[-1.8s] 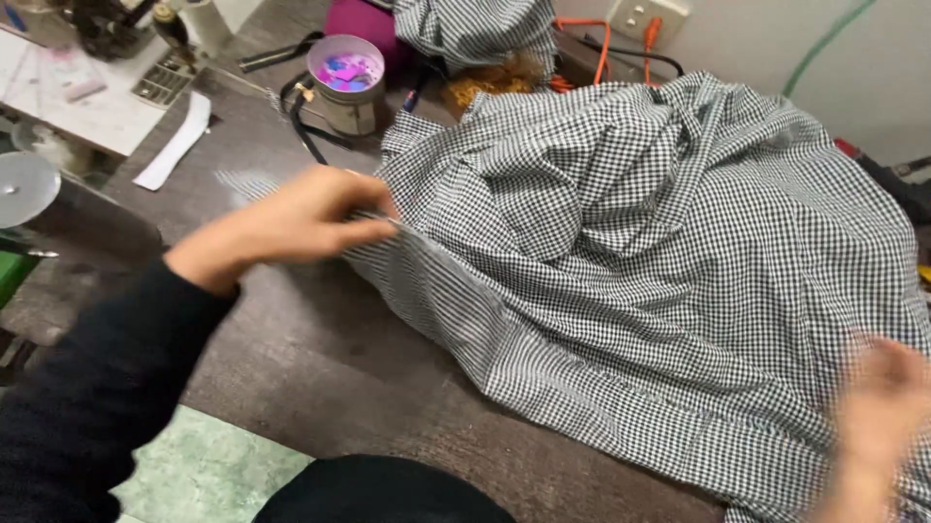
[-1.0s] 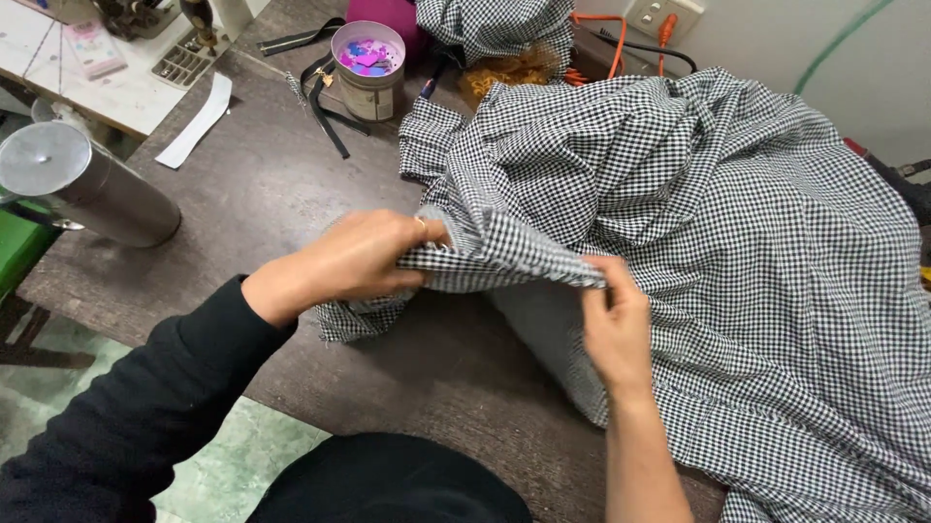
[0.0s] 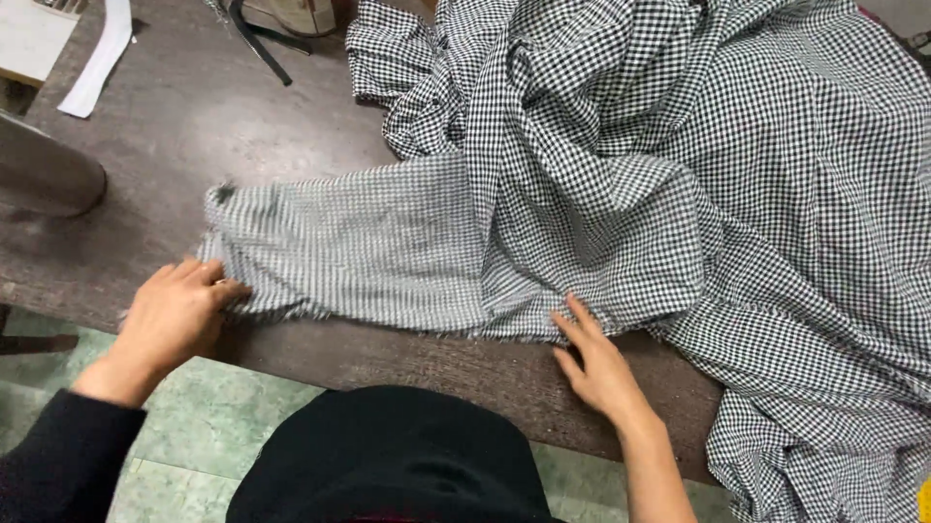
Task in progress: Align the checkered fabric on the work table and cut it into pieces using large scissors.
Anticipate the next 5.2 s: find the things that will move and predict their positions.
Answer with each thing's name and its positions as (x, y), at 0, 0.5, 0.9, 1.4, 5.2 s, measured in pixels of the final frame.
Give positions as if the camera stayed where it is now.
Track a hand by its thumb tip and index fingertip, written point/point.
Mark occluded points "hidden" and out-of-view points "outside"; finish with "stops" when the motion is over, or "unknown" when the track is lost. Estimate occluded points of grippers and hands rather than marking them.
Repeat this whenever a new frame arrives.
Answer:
black-and-white checkered fabric: (640, 211) (613, 192) (588, 181) (602, 193) (616, 171)
left hand: (210, 313)/(246, 290) (308, 233)/(303, 196) (234, 225)/(232, 219) (438, 142)/(428, 120) (425, 277)/(413, 248)
right hand: (554, 354)/(550, 313) (472, 164)/(432, 142) (559, 231)/(559, 231) (585, 236)/(587, 234) unknown

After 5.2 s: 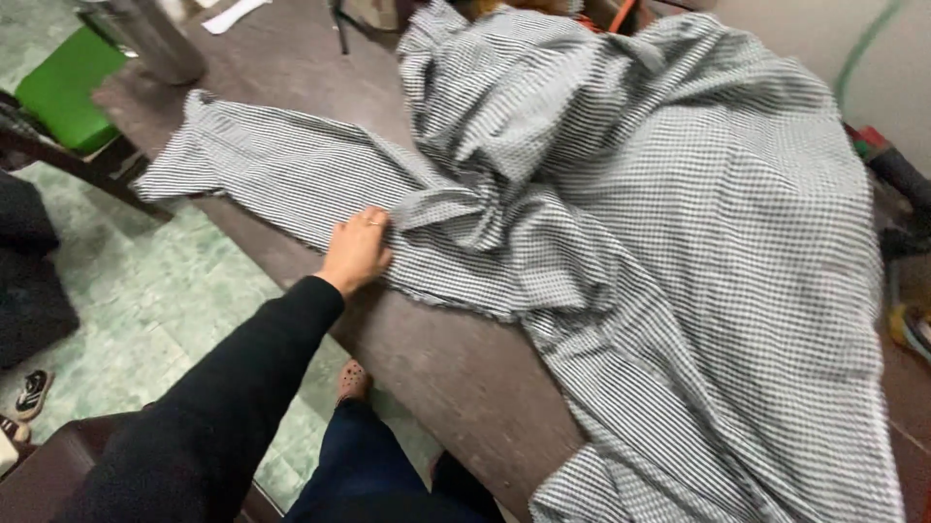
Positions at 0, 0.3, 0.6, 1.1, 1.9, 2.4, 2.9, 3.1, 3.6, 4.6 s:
black-and-white checkered fabric: (582, 232) (546, 220) (546, 220) (546, 220) (518, 255) (509, 253) (516, 237) (518, 236) (521, 241) (506, 231)
large green-handled scissors: hidden hidden (365, 210) (383, 224) (438, 299) (437, 278) (445, 250) (441, 242) (437, 232) (433, 223)
left hand: (384, 253)/(386, 226) (369, 215)/(375, 201) (347, 180)/(374, 187) (374, 169)/(388, 193) (323, 224)/(322, 225) (331, 183)/(340, 195) (334, 194)/(336, 197) (334, 188)/(337, 192) (363, 204)/(374, 195) (344, 197)/(347, 198)

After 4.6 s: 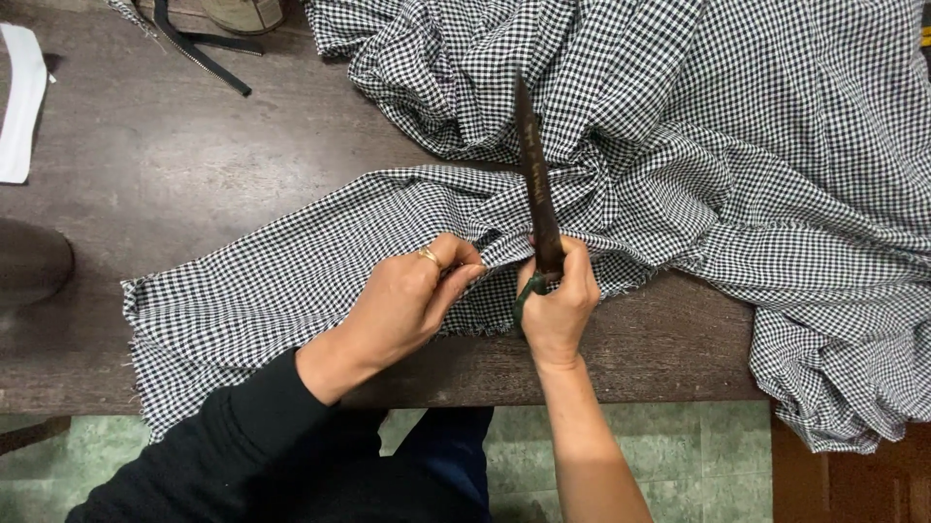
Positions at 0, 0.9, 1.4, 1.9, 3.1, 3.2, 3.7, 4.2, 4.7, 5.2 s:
black-and-white checkered fabric: (596, 182) (566, 132) (578, 176) (570, 194) (603, 203) (603, 200) (594, 206) (584, 200) (568, 202) (562, 208)
large green-handled scissors: (544, 225) (772, 41) (570, 258) (555, 305) (558, 330) (557, 327) (549, 325) (533, 328) (524, 322) (551, 295)
right hand: (540, 254)/(544, 246) (721, 60)/(736, 46) (583, 298)/(590, 289) (558, 343)/(559, 328) (552, 361)/(554, 354) (552, 360)/(554, 353) (548, 363)/(550, 349) (533, 364)/(534, 348) (520, 359)/(521, 343) (538, 336)/(537, 320)

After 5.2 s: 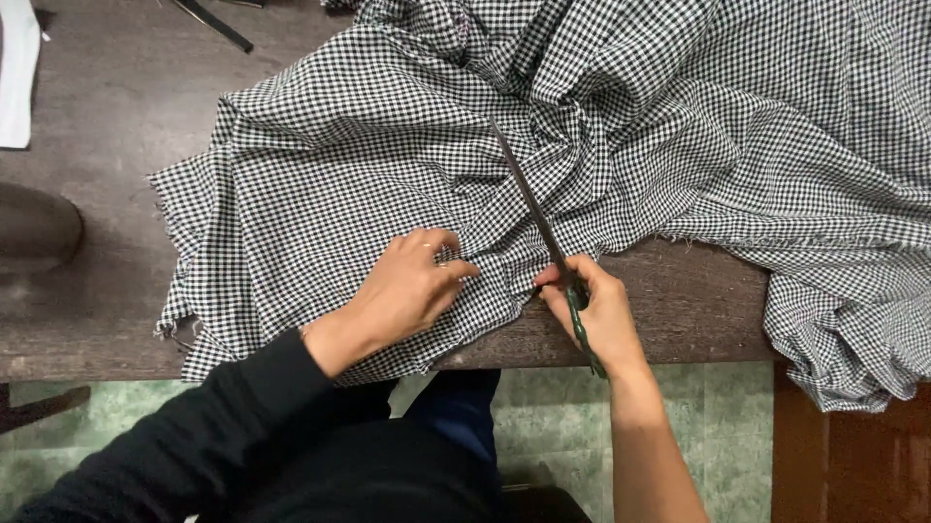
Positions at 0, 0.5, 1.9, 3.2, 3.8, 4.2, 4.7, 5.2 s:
black-and-white checkered fabric: (567, 160) (558, 164) (531, 175) (549, 169) (547, 170) (547, 168) (534, 175) (533, 179)
large green-handled scissors: (556, 254) (554, 248) (525, 251) (493, 255) (542, 235) (546, 245) (540, 272) (550, 295)
left hand: (450, 283)/(466, 272) (450, 345)/(464, 336) (387, 369)/(395, 363) (409, 279)/(414, 271) (413, 268)/(412, 251) (418, 291)/(436, 284) (427, 339)/(434, 334) (447, 385)/(442, 359)
right hand: (542, 296)/(542, 280) (539, 288)/(539, 271) (516, 283)/(517, 266) (494, 292)/(503, 275) (531, 274)/(533, 260) (545, 279)/(545, 265) (539, 306)/(538, 295) (546, 324)/(545, 313)

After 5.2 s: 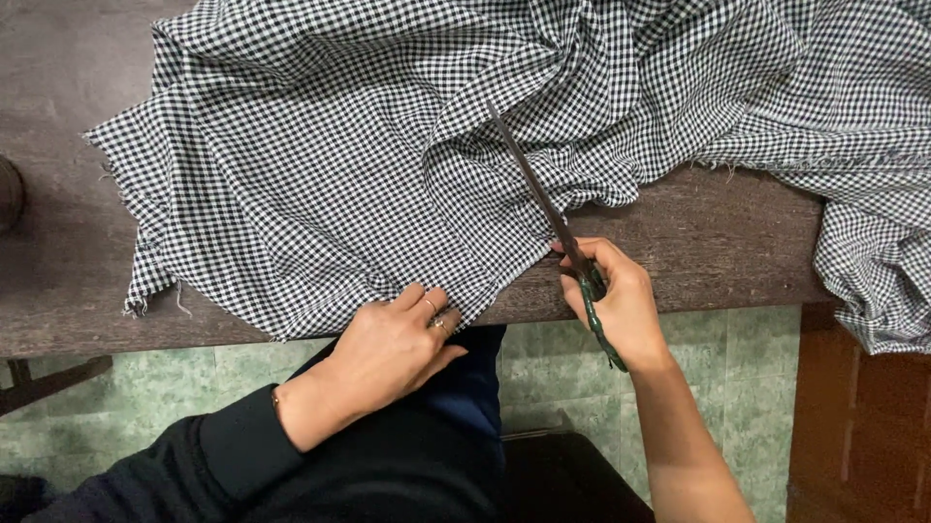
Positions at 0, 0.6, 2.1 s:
black-and-white checkered fabric: (545, 109) (521, 127) (496, 142)
large green-handled scissors: (567, 244) (591, 305) (561, 300)
left hand: (458, 346)/(451, 318) (485, 303)/(470, 283) (458, 266)/(452, 252)
right hand: (564, 276)/(562, 264) (582, 334)/(587, 332) (549, 344)/(547, 330)

